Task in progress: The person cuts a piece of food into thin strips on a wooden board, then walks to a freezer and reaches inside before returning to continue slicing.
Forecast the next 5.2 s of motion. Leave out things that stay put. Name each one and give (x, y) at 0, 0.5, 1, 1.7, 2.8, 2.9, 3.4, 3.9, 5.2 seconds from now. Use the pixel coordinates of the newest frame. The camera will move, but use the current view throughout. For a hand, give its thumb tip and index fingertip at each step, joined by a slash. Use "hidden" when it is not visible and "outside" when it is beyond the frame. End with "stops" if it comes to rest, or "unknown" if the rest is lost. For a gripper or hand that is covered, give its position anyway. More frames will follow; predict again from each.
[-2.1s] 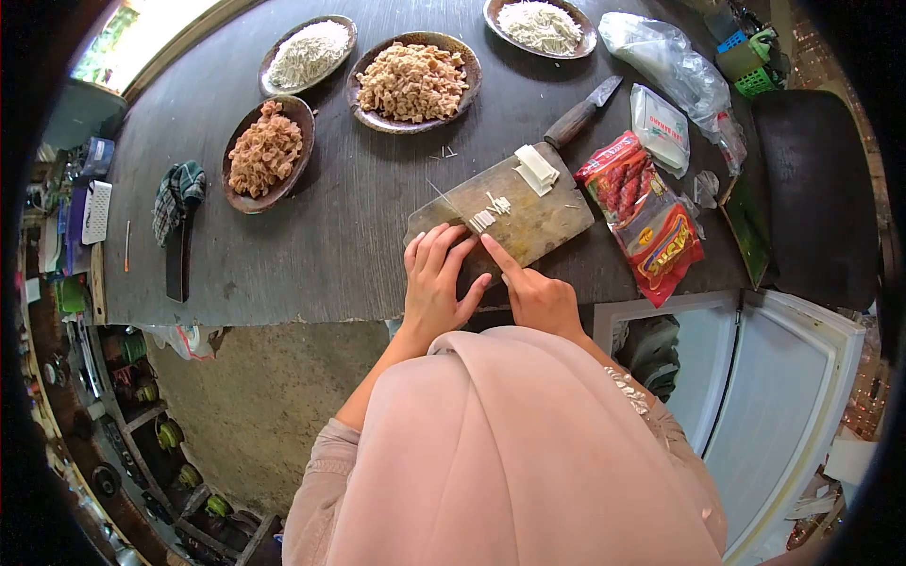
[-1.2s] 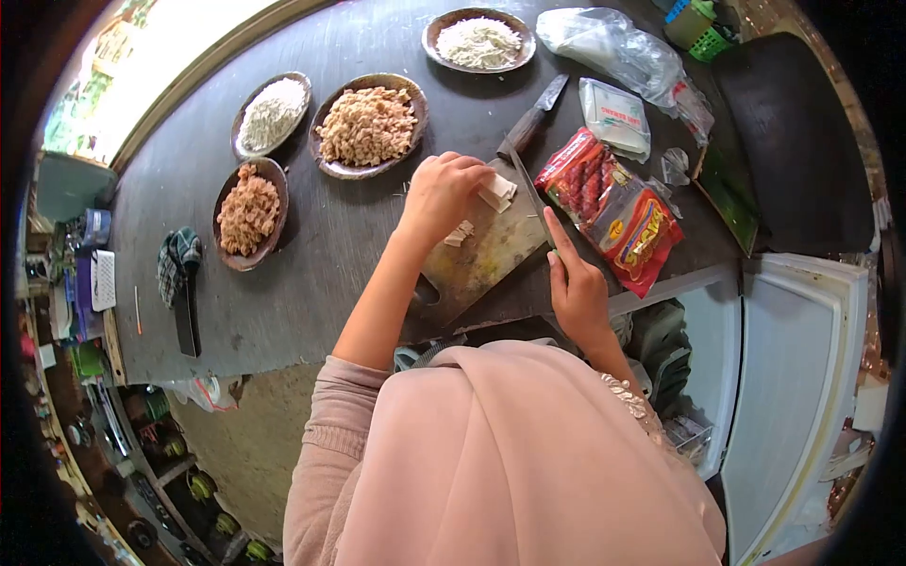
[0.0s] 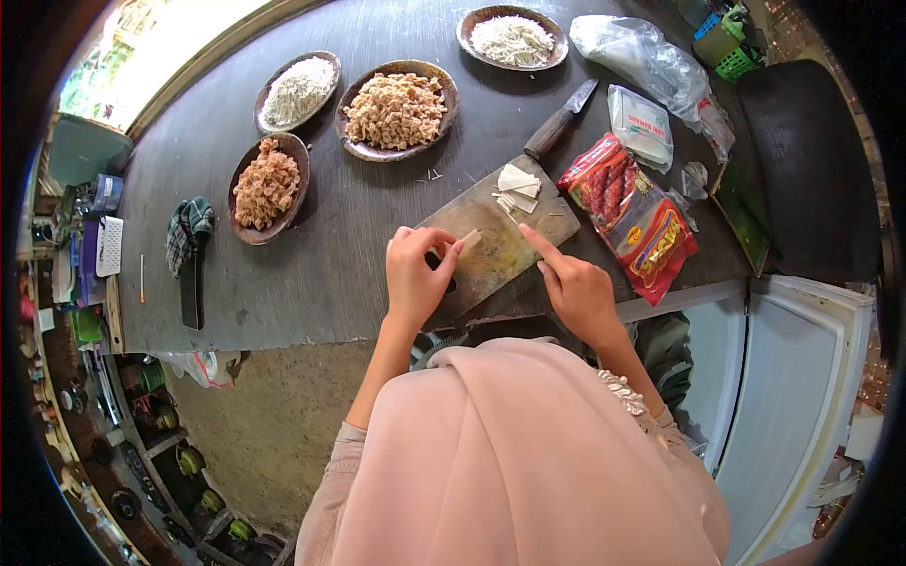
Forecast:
green-handled kitchen knife: (515, 224) (488, 241) (485, 242) (480, 237) (471, 232) (469, 229) (465, 228) (468, 231) (473, 233)
left hand: (455, 245)/(448, 243) (459, 255)/(446, 244) (456, 233)/(416, 197) unknown
right hand: (540, 267)/(524, 225) (523, 289)/(506, 245) (519, 290)/(501, 247) (514, 284)/(493, 242) (508, 280)/(485, 239) (508, 278)/(483, 236) (508, 276)/(479, 235) (506, 279)/(482, 240) (509, 280)/(487, 240)

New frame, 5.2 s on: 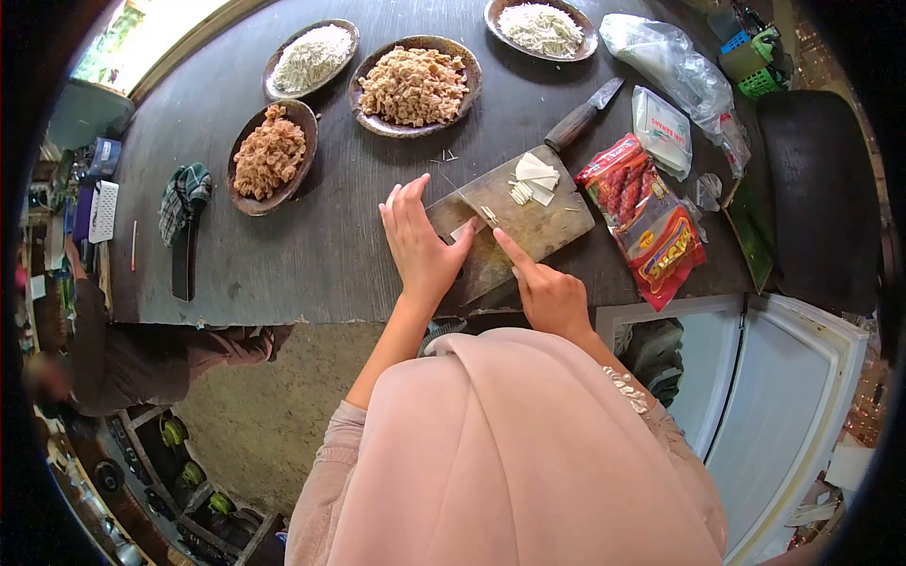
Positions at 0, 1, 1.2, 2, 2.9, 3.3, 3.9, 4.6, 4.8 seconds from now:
left hand: (471, 222)/(426, 178) (462, 222)/(427, 177) (463, 223)/(427, 178) (466, 224)/(429, 177) (462, 224)/(407, 174) stops

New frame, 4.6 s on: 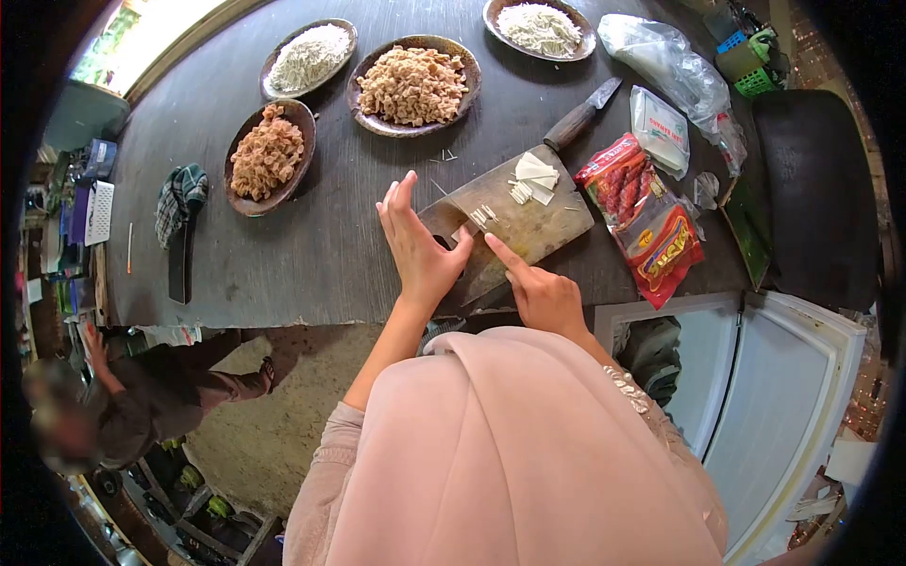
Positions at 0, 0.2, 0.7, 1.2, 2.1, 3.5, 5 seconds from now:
left hand: (458, 225)/(412, 174) (460, 226)/(412, 174) (459, 225)/(412, 173) (464, 232)/(408, 182) (458, 236)/(399, 190) unknown

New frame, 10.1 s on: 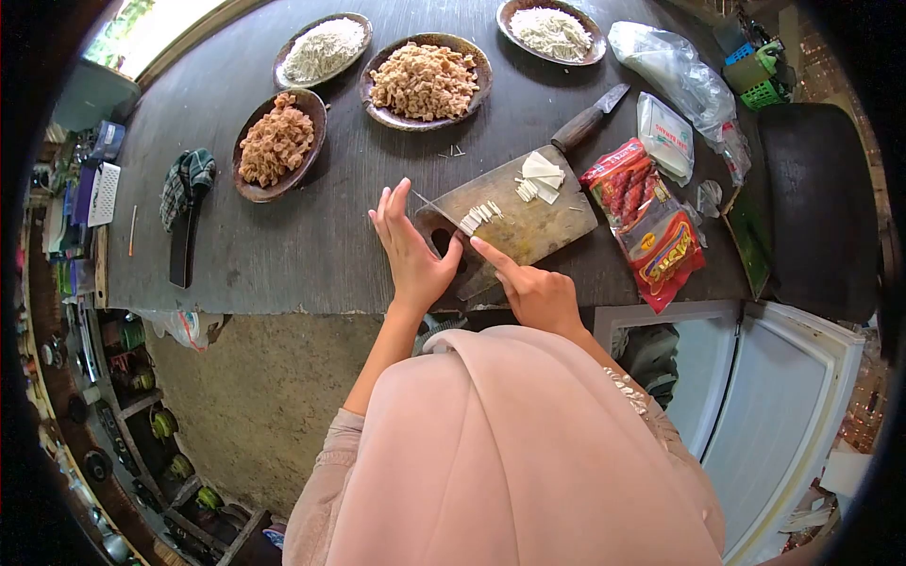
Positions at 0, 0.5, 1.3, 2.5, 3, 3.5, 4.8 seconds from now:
green-handled kitchen knife: (463, 232) (460, 233) (510, 213) (586, 225) (518, 256) (534, 225) (538, 232)
flat white food strip: (460, 233) (461, 232) (484, 214) (484, 214) (484, 214) (505, 193) (506, 193)
flat white food strip: hidden hidden hidden (531, 168) (417, 189) (481, 220) (482, 235)
left hand: (455, 237)/(405, 185) (455, 235)/(405, 183) (464, 227)/(403, 175) (528, 172)/(529, 163) (415, 198)/(411, 196) (471, 227)/(464, 225) (483, 241)/(477, 234)
right hand: (506, 279)/(477, 237) (500, 277)/(474, 238) (532, 266)/(525, 216) (588, 248)/(602, 226) (544, 283)/(548, 265) (558, 264)/(563, 248) (565, 271)/(571, 267)

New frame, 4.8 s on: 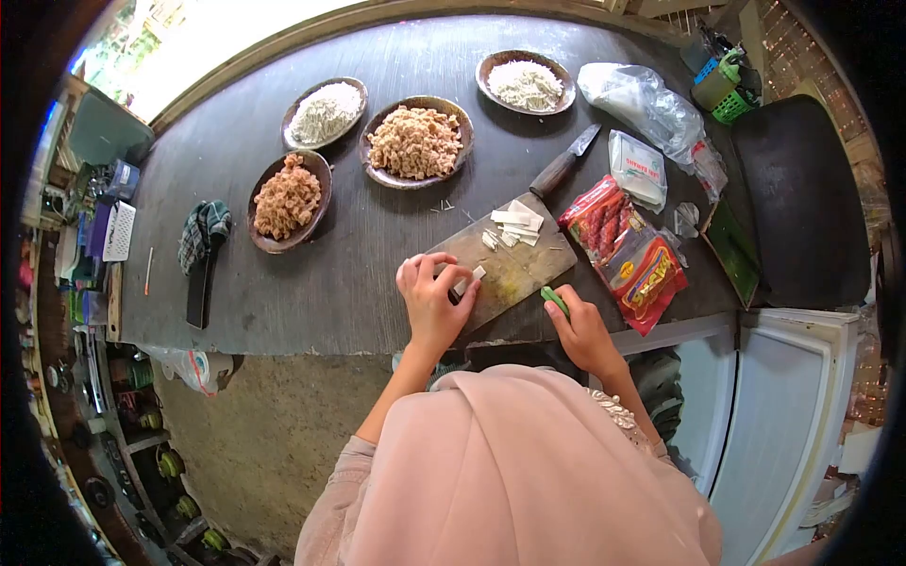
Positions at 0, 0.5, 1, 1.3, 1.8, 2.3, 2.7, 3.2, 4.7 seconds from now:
green-handled kitchen knife: (521, 272) (514, 288) (515, 281) (513, 284) (501, 291) (498, 289) (496, 286) (495, 281) (487, 283)
left hand: (472, 284)/(466, 278) (477, 290)/(470, 282) (460, 285)/(431, 254) (468, 286)/(430, 248) unknown
right hand: (547, 304)/(554, 301) (540, 318)/(550, 319) (540, 312)/(544, 328) (535, 315)/(546, 333) (520, 317)/(533, 332) (516, 314)/(527, 327) (514, 312)/(525, 324) (511, 308)/(523, 321) (504, 311)/(517, 318)

